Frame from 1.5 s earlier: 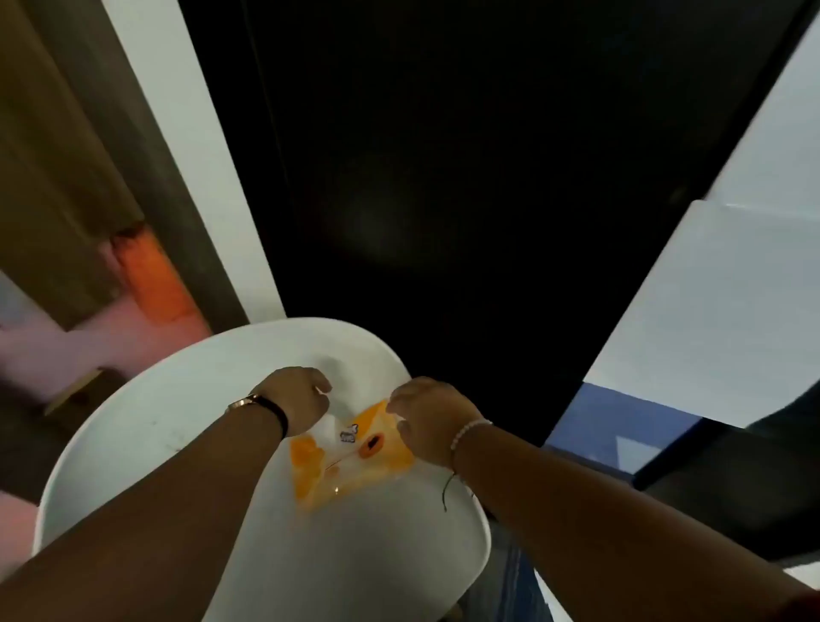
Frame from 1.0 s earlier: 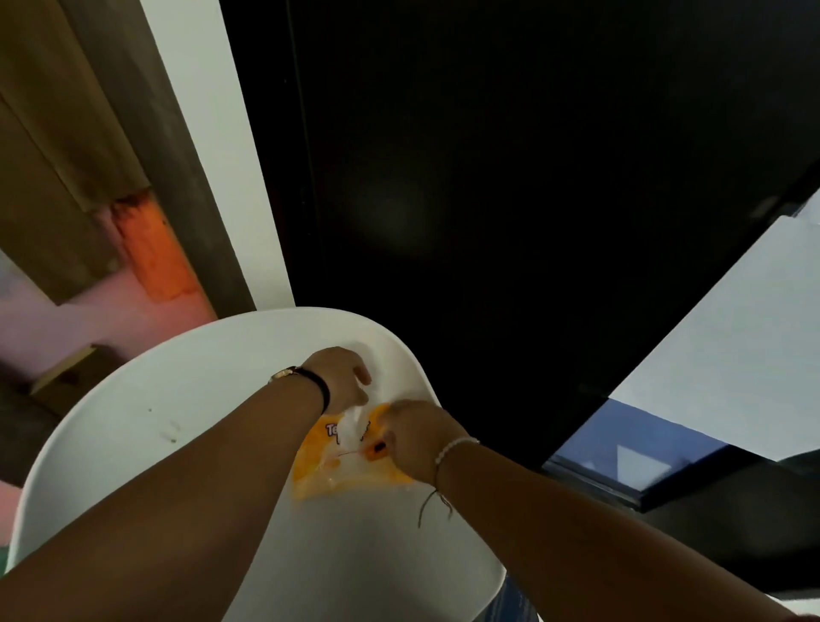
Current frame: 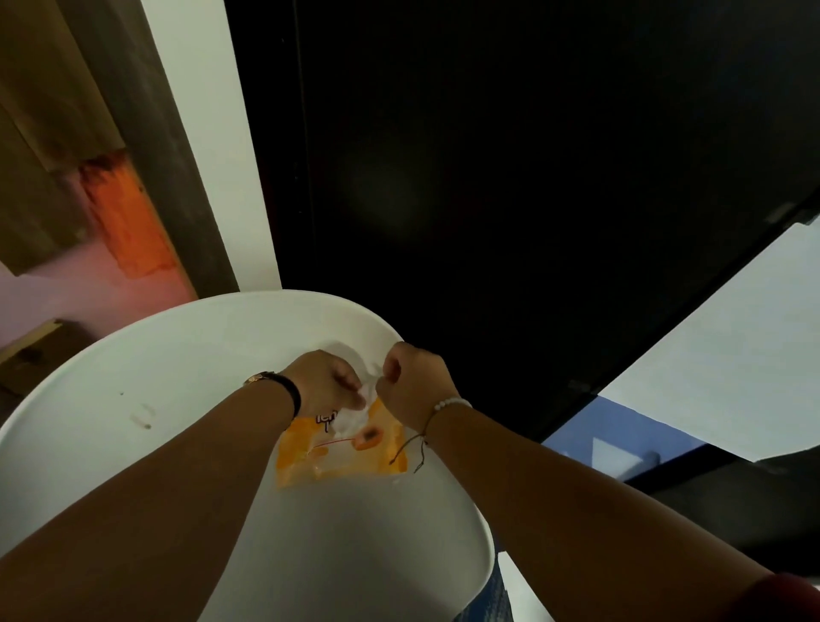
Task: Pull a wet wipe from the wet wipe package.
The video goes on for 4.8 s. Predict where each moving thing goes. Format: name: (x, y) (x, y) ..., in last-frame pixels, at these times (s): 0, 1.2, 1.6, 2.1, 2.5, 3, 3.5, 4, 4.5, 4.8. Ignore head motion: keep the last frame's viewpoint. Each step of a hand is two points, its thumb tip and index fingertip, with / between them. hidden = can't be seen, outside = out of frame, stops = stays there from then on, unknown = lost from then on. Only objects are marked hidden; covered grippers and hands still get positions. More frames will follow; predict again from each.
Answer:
white wet wipe: (368, 390) (393, 405) (385, 395) (375, 387) (372, 342) (366, 356) (346, 352) (370, 356) (394, 368) (449, 325)
left hand: (367, 403)/(363, 395) (379, 426)/(369, 432) (370, 392)/(364, 390) (370, 413)/(367, 386) (386, 367)/(371, 319) (360, 330)/(348, 330) (310, 302)/(301, 310) (367, 347)/(369, 337) (374, 359)/(365, 350) (438, 293)/(454, 294)
right hand: (383, 374)/(390, 373) (423, 359)/(419, 371) (415, 361)/(407, 364) (406, 348)/(388, 357) (408, 345)/(394, 338) (395, 388)/(397, 358) (398, 375)/(404, 367) (386, 348)/(392, 328) (455, 302)/(448, 310) (486, 282)/(467, 299)

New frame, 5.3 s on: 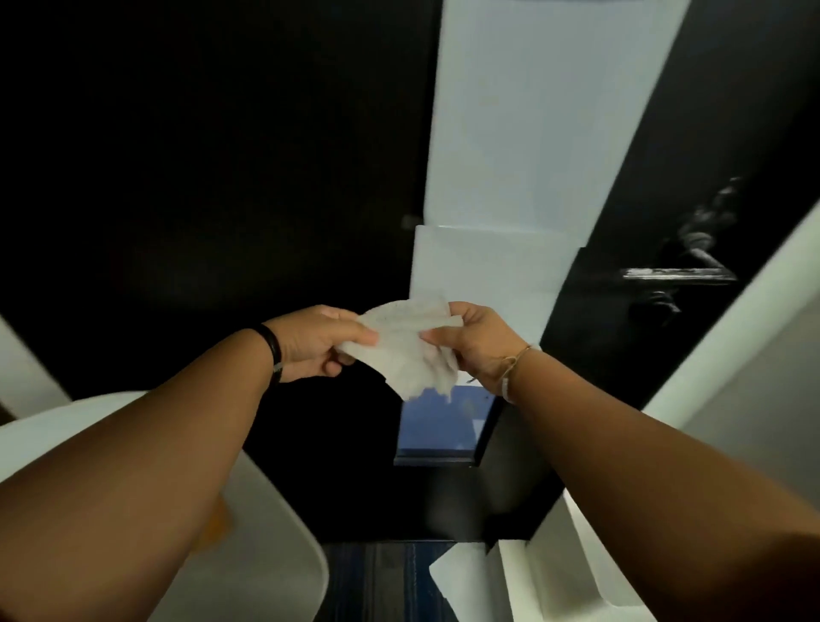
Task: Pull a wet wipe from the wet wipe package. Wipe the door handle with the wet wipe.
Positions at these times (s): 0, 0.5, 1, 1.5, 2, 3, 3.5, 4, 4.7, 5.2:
white wet wipe: (409, 344) (686, 260) (711, 238) (776, 215) (645, 303) (611, 320) (647, 326) (655, 317) (665, 305) (674, 321)
left hand: (376, 340)/(386, 337) (660, 275)/(662, 245) (704, 209)/(680, 197) (638, 228)/(629, 250) (605, 201)/(625, 222) (612, 207)/(620, 224) (655, 213)/(658, 232) (657, 220)/(642, 246) (654, 223)/(638, 243) (651, 224)/(638, 247)
right hand: (422, 337)/(420, 329) (723, 218)/(711, 227) (774, 189)/(753, 203) outside/(814, 130) (643, 263)/(633, 273) (632, 265)/(641, 285) (658, 268)/(663, 280) (682, 289)/(657, 266) (673, 281)/(657, 260) (692, 294)/(675, 263)

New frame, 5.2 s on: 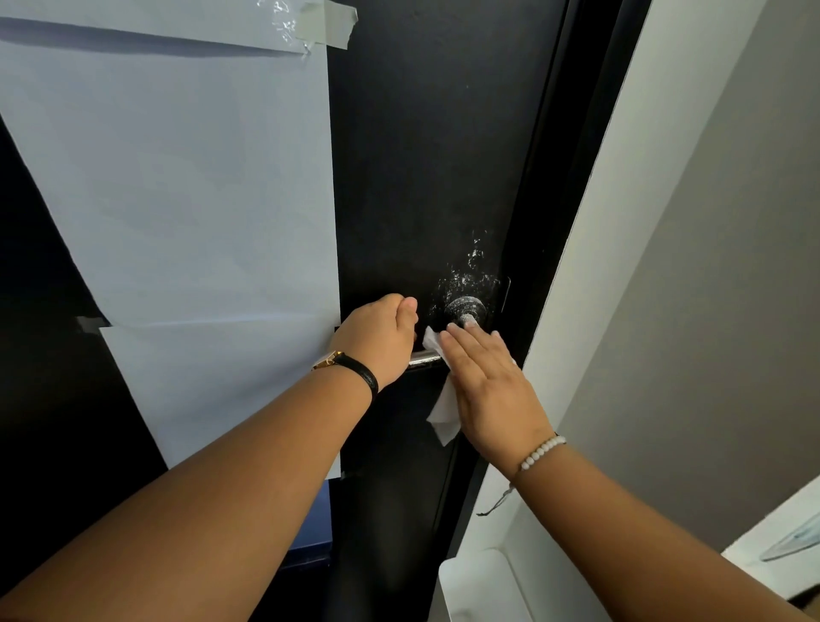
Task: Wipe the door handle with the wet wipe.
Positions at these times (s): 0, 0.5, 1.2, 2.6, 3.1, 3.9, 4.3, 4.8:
white wet wipe: (445, 404) (461, 384) (468, 379) (470, 358) (471, 346) (454, 317) (456, 326) (444, 307)
left hand: (410, 294)/(413, 316) (433, 305)/(428, 273) (446, 312)/(427, 331) (463, 331)/(432, 358) (460, 329)/(432, 361) stops
right hand: (457, 372)/(442, 334) (475, 346)/(464, 331) (479, 318)/(478, 331) (482, 312)/(476, 314) (475, 304)/(480, 316) (475, 287)/(471, 291) (453, 305)/(451, 303) (460, 314)/(445, 310)

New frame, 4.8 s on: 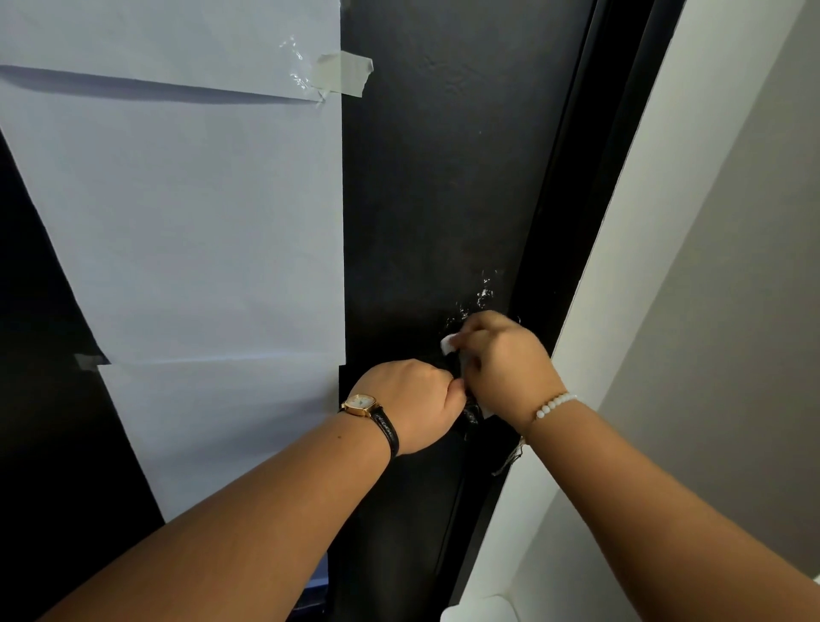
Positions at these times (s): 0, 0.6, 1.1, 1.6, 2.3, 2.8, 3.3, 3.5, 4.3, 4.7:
white wet wipe: (451, 346) (480, 351) (459, 344) (464, 347) (472, 339) (481, 350) (485, 358) (485, 362) (436, 360) (484, 354)
right hand: (468, 354)/(453, 349) (504, 344)/(492, 332) (474, 338)/(468, 346) (464, 330)/(455, 335) (478, 320)/(467, 318) (494, 337)/(480, 331) (496, 346)/(495, 355) (495, 355)/(492, 364) (447, 361)/(428, 365) (495, 350)/(494, 351)

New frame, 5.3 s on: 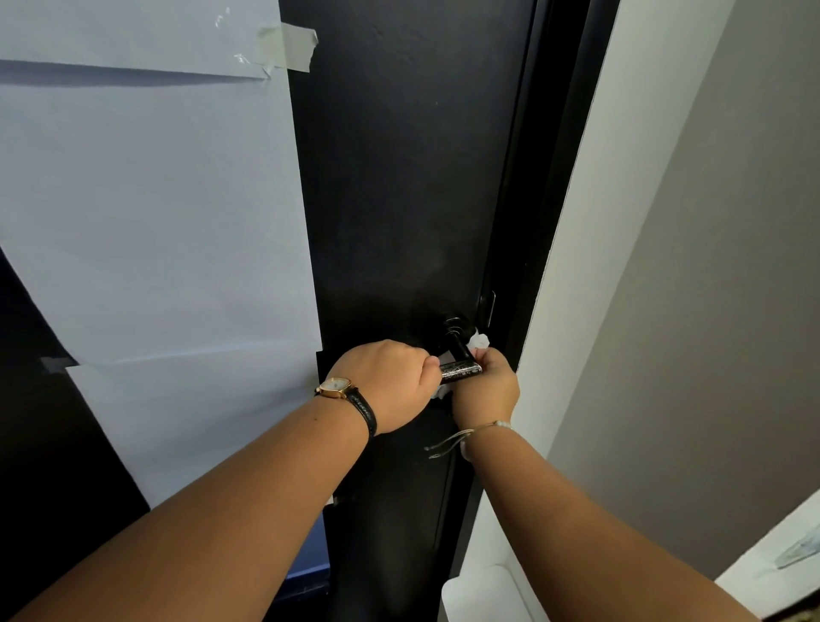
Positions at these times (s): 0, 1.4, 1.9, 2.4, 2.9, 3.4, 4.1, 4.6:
white wet wipe: (469, 351) (438, 393) (439, 355) (434, 378) (435, 396) (428, 364) (463, 385) (470, 354)
left hand: (435, 348)/(422, 378) (431, 377)/(426, 387) (416, 330)/(410, 341) (432, 351)/(413, 353) (408, 324)/(393, 349) (405, 316)/(395, 342) stops
right hand: (467, 366)/(458, 357) (438, 370)/(427, 356) (477, 368)/(453, 353) (448, 373)/(446, 363) (459, 364)/(465, 359) (433, 355)/(455, 349) (475, 367)/(469, 346) (476, 339)/(474, 339)

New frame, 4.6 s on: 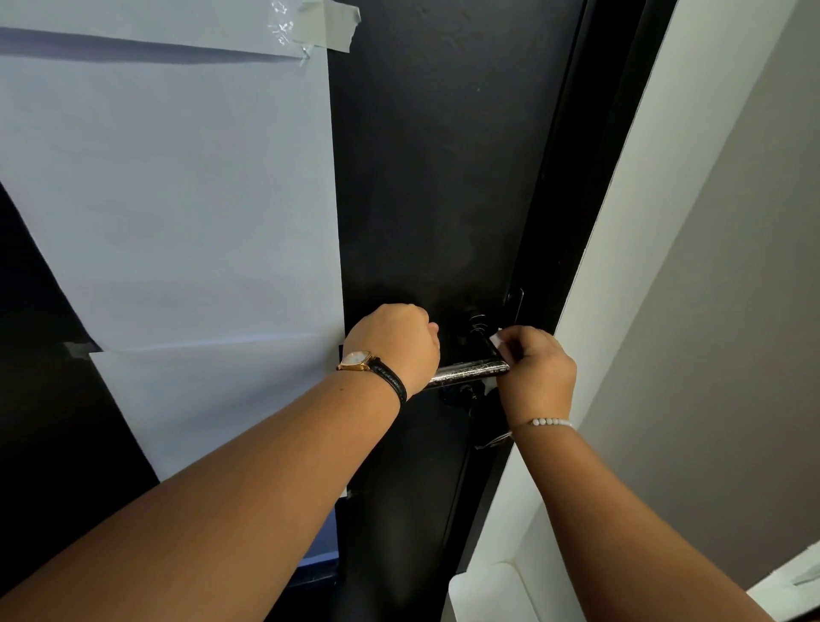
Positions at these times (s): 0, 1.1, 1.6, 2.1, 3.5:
white wet wipe: (495, 353) (495, 379) (501, 344) (476, 320) (564, 311)
left hand: (430, 312)/(419, 338) (431, 313)/(419, 339) (430, 311)/(419, 340) (477, 329)/(470, 305) (549, 324)/(570, 298)
right hand: (501, 337)/(499, 337) (495, 370)/(504, 369) (505, 314)/(496, 318) (486, 292)/(479, 296) (580, 314)/(559, 293)

